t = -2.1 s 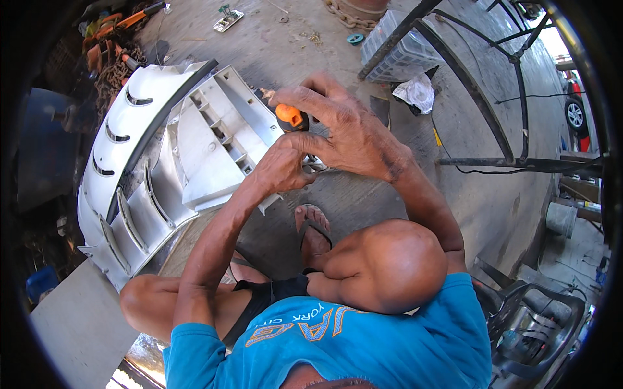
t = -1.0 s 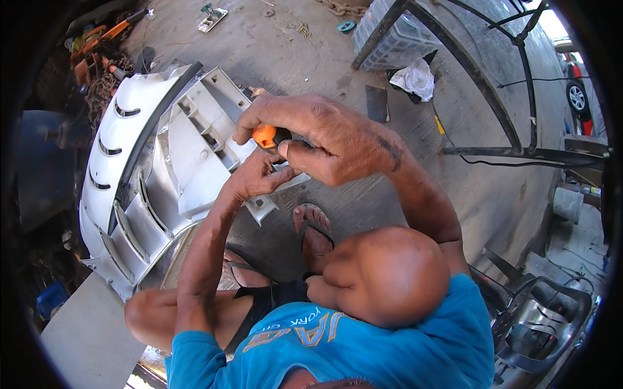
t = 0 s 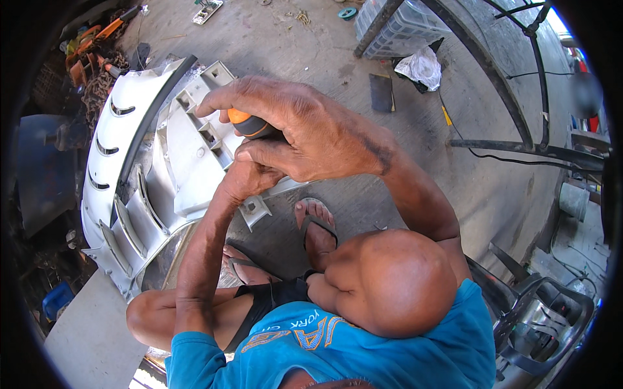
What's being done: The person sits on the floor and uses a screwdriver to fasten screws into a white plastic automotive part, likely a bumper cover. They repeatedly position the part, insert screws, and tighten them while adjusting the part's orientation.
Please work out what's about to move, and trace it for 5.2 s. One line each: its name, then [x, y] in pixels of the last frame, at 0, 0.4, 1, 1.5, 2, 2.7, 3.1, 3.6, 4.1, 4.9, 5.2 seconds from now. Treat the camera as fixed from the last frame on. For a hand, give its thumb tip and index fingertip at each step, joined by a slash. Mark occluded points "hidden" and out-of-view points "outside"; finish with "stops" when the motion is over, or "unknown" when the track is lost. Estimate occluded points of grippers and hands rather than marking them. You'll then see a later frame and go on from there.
orange and black screwdriver: [253, 124] [250, 123] [251, 116] [261, 98] [326, 110] [351, 185] [354, 181] [353, 174] [351, 156] [339, 149] [334, 153]
white ribbed plastic bumper part: [187, 171] [186, 172] [185, 172] [185, 171] [176, 176] [179, 189] [179, 189] [179, 190] [173, 188] [178, 168] [174, 161]
left hand: [286, 164]/[285, 146] [284, 167]/[283, 153] [288, 165]/[288, 151] [298, 160]/[298, 143] [298, 168]/[303, 159] [314, 183]/[315, 180] [320, 183]/[317, 178] [319, 179]/[316, 174] [323, 175]/[310, 150] [298, 139]/[299, 137] [299, 135]/[297, 132]
right hand: [254, 143]/[206, 108] [243, 148]/[206, 108] [246, 143]/[203, 97] [246, 132]/[212, 79] [307, 125]/[322, 108] [328, 196]/[325, 170] [331, 191]/[330, 169] [331, 186]/[335, 166] [325, 152]/[329, 142] [314, 149]/[320, 138] [308, 151]/[314, 134]

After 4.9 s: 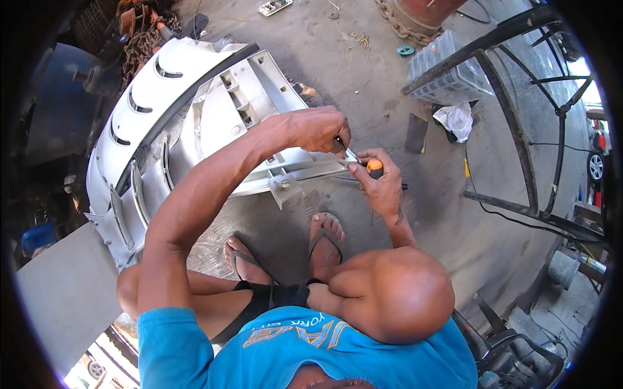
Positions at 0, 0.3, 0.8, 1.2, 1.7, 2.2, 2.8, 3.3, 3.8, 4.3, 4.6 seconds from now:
orange and black screwdriver: [373, 172] [368, 175] [358, 169] [357, 167] [391, 156] [405, 82] [376, 84] [375, 84] [368, 90] [358, 95] [364, 90]
white ribbed plastic bumper part: [214, 146] [212, 138] [213, 131] [213, 129] [214, 136] stops
left hand: [340, 153]/[340, 151] [342, 150]/[340, 146] [317, 162]/[334, 128] [316, 156]/[330, 135] [319, 162]/[334, 133] [328, 164]/[339, 135] [329, 165]/[344, 138] [328, 164]/[346, 137] [329, 164]/[344, 139] [327, 161]/[339, 142] [328, 164]/[339, 141]
right hand: [351, 166]/[357, 157] [345, 167]/[353, 152] [340, 157]/[347, 135] [340, 156]/[344, 134] [370, 148]/[385, 128] [408, 65]/[420, 30] [369, 69]/[378, 40] [367, 71]/[380, 40] [356, 85]/[371, 51] [354, 85]/[344, 56] [352, 87]/[346, 51]

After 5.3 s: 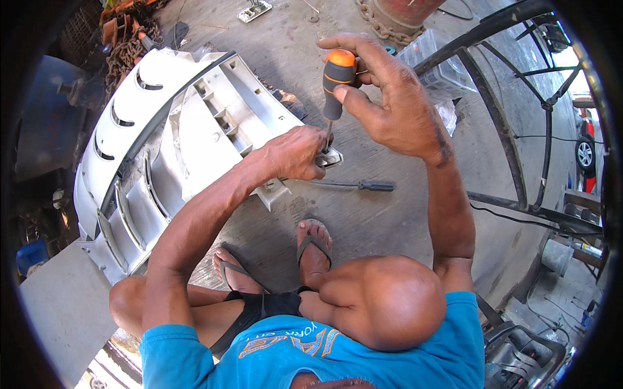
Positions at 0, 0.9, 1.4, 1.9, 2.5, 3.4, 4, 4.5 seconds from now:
orange and black screwdriver: [335, 97] [341, 77] [305, 80] [328, 94] [316, 92] [324, 91] [308, 70] [356, 71]
white ribbed plastic bumper part: [193, 156] [189, 140] [187, 153] [190, 158] [187, 169] [192, 177] [189, 169] [188, 157]
left hand: [317, 168]/[316, 151] [321, 171]/[323, 145] [324, 160]/[321, 151] [332, 155]/[327, 148] [337, 149]/[328, 146] [342, 148]/[336, 138] [334, 148]/[318, 148] [307, 214]/[283, 157]
right hand: [331, 91]/[324, 54] [334, 87]/[326, 49] [303, 92]/[297, 71] [316, 95]/[327, 73] [301, 95]/[300, 66] [316, 80]/[303, 54] [291, 86]/[287, 52] [347, 54]/[332, 23]

